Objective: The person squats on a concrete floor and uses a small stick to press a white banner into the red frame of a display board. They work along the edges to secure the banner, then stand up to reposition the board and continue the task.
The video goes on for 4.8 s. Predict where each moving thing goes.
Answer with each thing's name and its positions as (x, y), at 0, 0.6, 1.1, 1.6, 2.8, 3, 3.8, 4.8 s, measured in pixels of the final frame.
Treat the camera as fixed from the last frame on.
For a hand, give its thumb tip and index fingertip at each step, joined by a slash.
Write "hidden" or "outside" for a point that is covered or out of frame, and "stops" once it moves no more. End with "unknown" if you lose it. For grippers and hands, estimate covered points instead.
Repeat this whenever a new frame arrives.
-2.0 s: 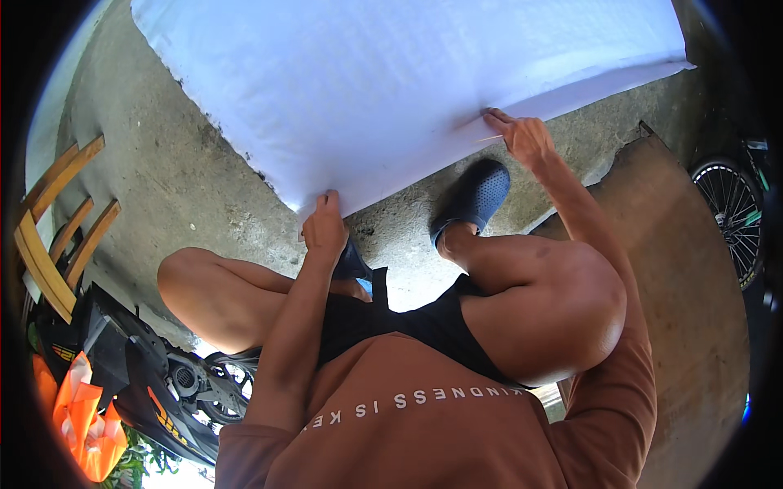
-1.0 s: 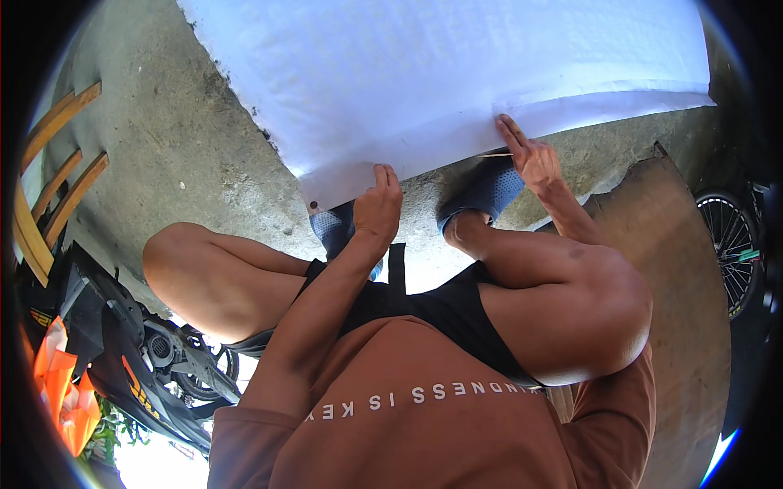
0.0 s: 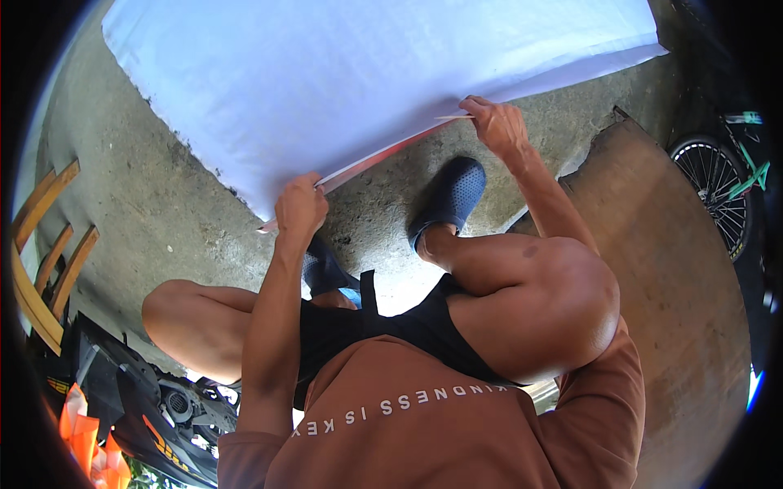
white banner with red printed side: (349, 55) (319, 40) (326, 56) (335, 49) outside outside outside outside
small thin wooden stick: (455, 117) (476, 71) (486, 86) (479, 89) (526, 69) (551, 83) (535, 75) (568, 80)
left hand: (320, 188)/(318, 182) (289, 200)/(275, 185) (267, 207)/(262, 208) (274, 211)/(269, 221) (233, 231)/(231, 226) (214, 224)/(213, 221) (400, 126)/(408, 95) (408, 138)/(418, 101)
right hand: (474, 109)/(463, 101) (472, 81)/(497, 49) (475, 84)/(503, 59) (460, 89)/(496, 59) (514, 63)/(525, 68) (535, 71)/(531, 80) (532, 81)/(549, 73) (563, 81)/(579, 81)

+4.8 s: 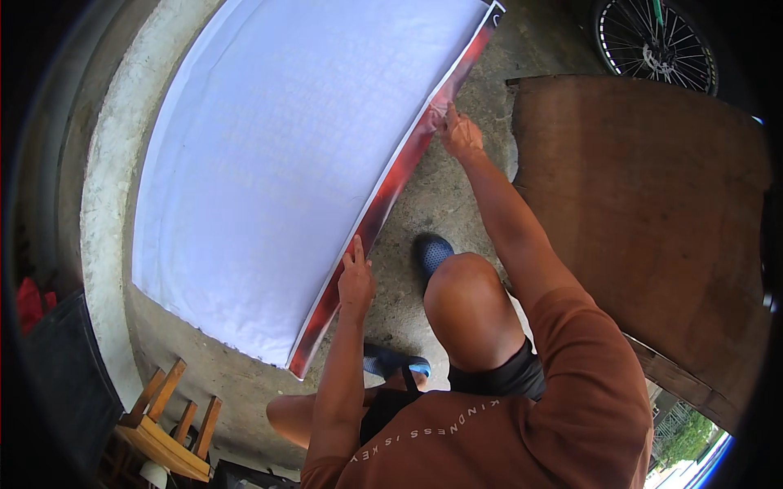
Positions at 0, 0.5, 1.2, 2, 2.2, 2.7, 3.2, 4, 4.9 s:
white banner with red printed side: (281, 159) (287, 137) (287, 137) (282, 110) (281, 111) (289, 110) (296, 111) (295, 122) (299, 122)
small thin wooden stick: (440, 116) (531, 192) (574, 116) (488, 51) (481, 55) (481, 50) (505, 28) (490, 36) (502, 33)
left hand: (368, 262)/(356, 236) (367, 321)/(358, 323) (503, 123)/(479, 119) (448, 72)/(435, 76) (442, 84)/(435, 90) (457, 82)/(453, 73) (454, 86)/(451, 78) (456, 86)/(454, 71) (456, 92)/(467, 61)
right hand: (436, 123)/(449, 105) (532, 197)/(524, 218) (565, 114)/(557, 123) (475, 55)/(476, 62) (469, 55)/(474, 65) (466, 53)/(478, 61) (484, 31)/(497, 40) (472, 44)/(491, 47) (478, 41)/(499, 48)

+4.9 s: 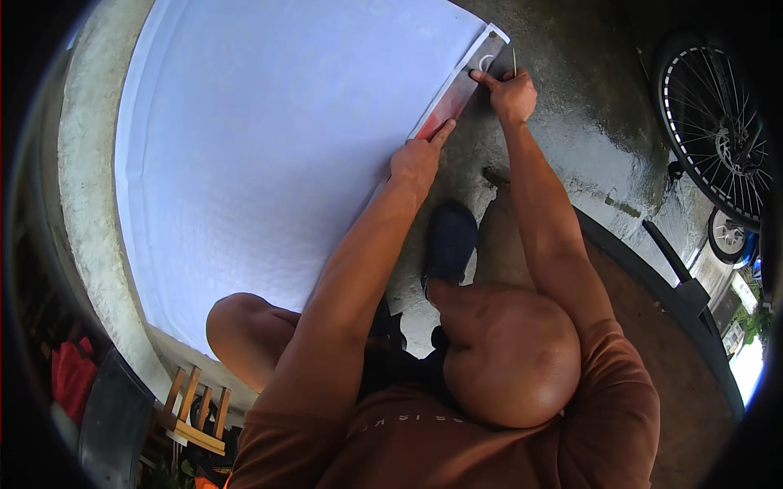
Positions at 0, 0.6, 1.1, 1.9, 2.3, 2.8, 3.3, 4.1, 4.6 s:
white banner with red printed side: (263, 159) (261, 155) (263, 161) (260, 161) (262, 168) (261, 170) (256, 175) (257, 194) (258, 204)
small thin wooden stick: (514, 62) (535, 34) (520, 48) (515, 66) (537, 45) (540, 37) (477, 112) (447, 135) (410, 170)
left hand: (423, 167)/(445, 116) (422, 171)/(447, 120) (423, 171)/(448, 118) (423, 170)/(448, 118) (424, 173)/(449, 121) (426, 171)/(451, 119) (412, 189)/(427, 162) (405, 226)/(404, 193) (404, 239)/(401, 207)
right hand: (470, 76)/(505, 85) (497, 45)/(530, 52) (474, 67)/(511, 72) (472, 80)/(507, 85) (495, 51)/(527, 62) (497, 42)/(524, 55) (442, 134)/(471, 132) (426, 163)/(448, 144) (407, 195)/(421, 170)

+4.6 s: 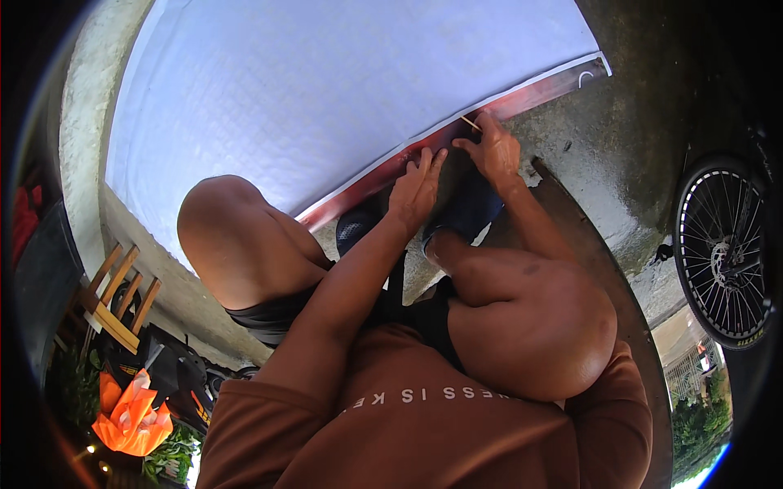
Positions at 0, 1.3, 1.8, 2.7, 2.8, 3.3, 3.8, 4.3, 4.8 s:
small thin wooden stick: (471, 123) (705, 295) hidden hidden hidden hidden hidden (60, 167) (109, 345)
left hand: (431, 183)/(443, 152) (181, 337)/(190, 326) (82, 156)/(124, 212) unknown
right hand: (456, 144)/(481, 129) (678, 332)/(677, 315) unknown

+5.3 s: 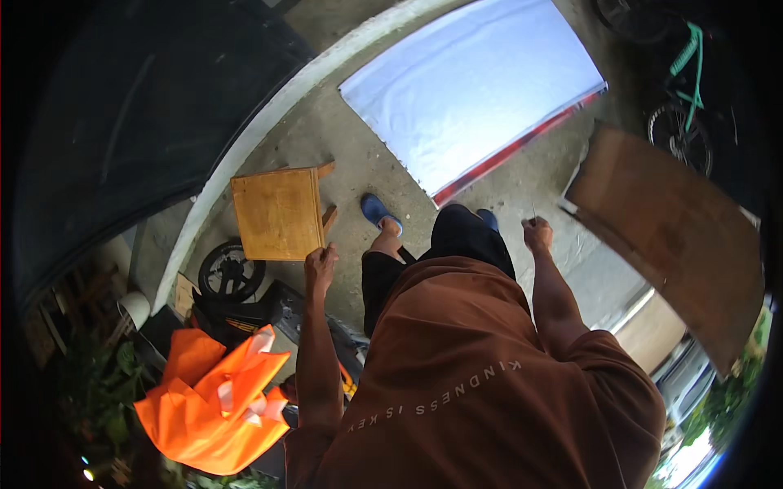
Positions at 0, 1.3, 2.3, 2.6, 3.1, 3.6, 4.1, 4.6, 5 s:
white banner with red printed side: (475, 95) (475, 95) (475, 95) (421, 111) (440, 97) (448, 103) (441, 109) stops
small thin wooden stick: (535, 214) (445, 232) (470, 195) (470, 190) (475, 193) (490, 192) (490, 194) (488, 191) (476, 186)
left hand: (331, 242)/(334, 257) (422, 181)/(419, 182) (442, 179)/(439, 176) (449, 184)/(448, 175) (458, 186)/(452, 186) (469, 195)/(469, 195) (469, 183)/(479, 181) (479, 183)/(479, 183) (500, 176)/(486, 179)
right hand: (524, 213)/(530, 217) (438, 223)/(435, 226) (457, 189)/(460, 194) (457, 183)/(463, 192) (468, 182)/(469, 193) (482, 185)/(484, 192) (484, 189)/(486, 193) (482, 187)/(486, 190) (471, 186)/(479, 186)

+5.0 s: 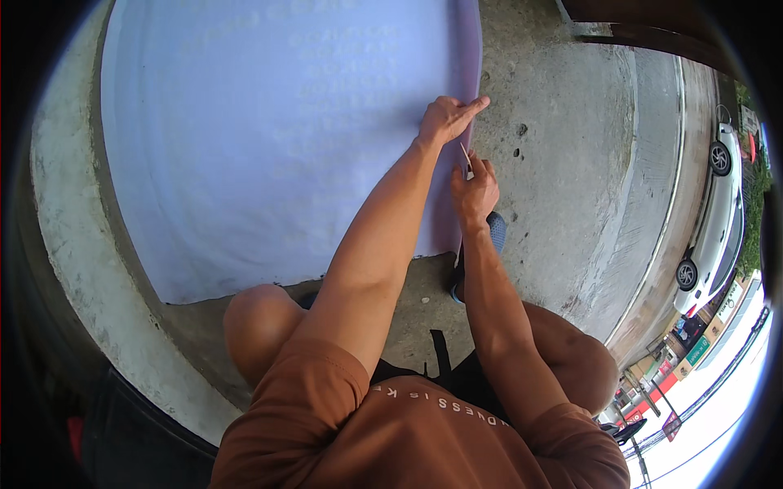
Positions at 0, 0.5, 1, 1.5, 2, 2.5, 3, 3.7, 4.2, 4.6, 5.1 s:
white banner with red printed side: (288, 98) (298, 64) (308, 48) (316, 48) (320, 49) (298, 45) (299, 15) outside (326, 18) stops
small thin wooden stick: (466, 155) (444, 199) (455, 232) (466, 235) (455, 264) (455, 261) (457, 259) (452, 259) (449, 248) (453, 234) (460, 223)
left hand: (483, 98)/(464, 124) (460, 83)/(444, 89) (449, 76)/(433, 81) (443, 78)/(425, 81) (444, 76)/(429, 79) (440, 73)/(424, 73) (449, 68)/(429, 36) (444, 74)/(440, 26) (439, 56)/(450, 53) (437, 53)/(443, 54) (438, 56)/(440, 54)
right hand: (459, 167)/(470, 151) (433, 211)/(461, 187) (436, 227)/(454, 226) (446, 234)/(460, 237) (442, 245)/(434, 251) (450, 242)/(439, 246) (451, 244)/(440, 250) (447, 242)/(441, 253) (436, 238)/(452, 237) (439, 228)/(452, 226) (444, 218)/(446, 222)

